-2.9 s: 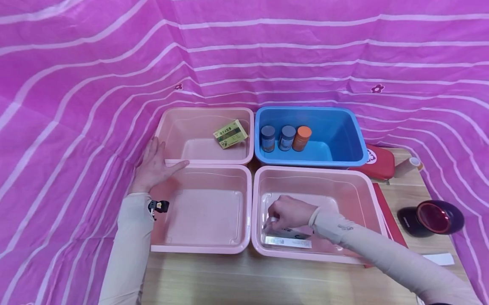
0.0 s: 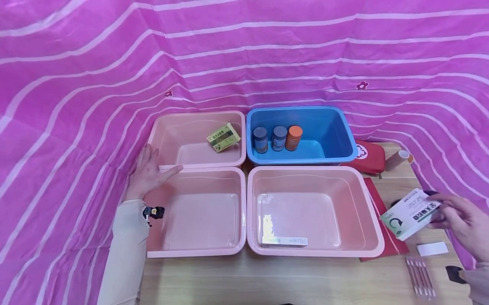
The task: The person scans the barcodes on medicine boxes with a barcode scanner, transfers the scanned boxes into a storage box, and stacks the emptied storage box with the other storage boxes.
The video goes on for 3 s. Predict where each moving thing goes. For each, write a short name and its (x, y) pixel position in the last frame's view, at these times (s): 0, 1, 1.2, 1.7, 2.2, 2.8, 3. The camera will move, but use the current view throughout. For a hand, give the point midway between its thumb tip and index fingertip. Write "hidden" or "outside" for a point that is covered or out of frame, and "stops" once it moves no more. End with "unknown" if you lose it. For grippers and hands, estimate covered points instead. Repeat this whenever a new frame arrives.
white and green medicine box: (410, 214) (405, 211) (405, 212) (400, 219) (418, 207) (366, 151) hidden
right hand: (436, 204) (427, 211) (427, 211) (422, 212) (442, 205) (384, 153) unknown

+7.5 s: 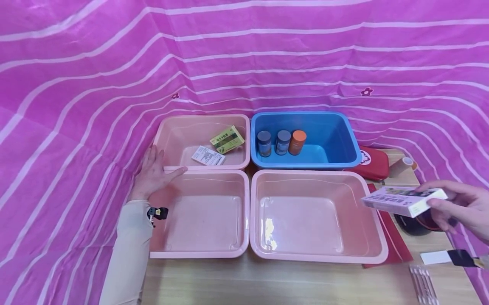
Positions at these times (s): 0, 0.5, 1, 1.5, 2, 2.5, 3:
white medicine box with dark green picture: (403, 201) (423, 209) (416, 213) (415, 213) (415, 216) (433, 199) (357, 167)
right hand: (423, 195) (446, 205) (435, 210) (433, 212) (434, 215) (459, 193) (376, 161)

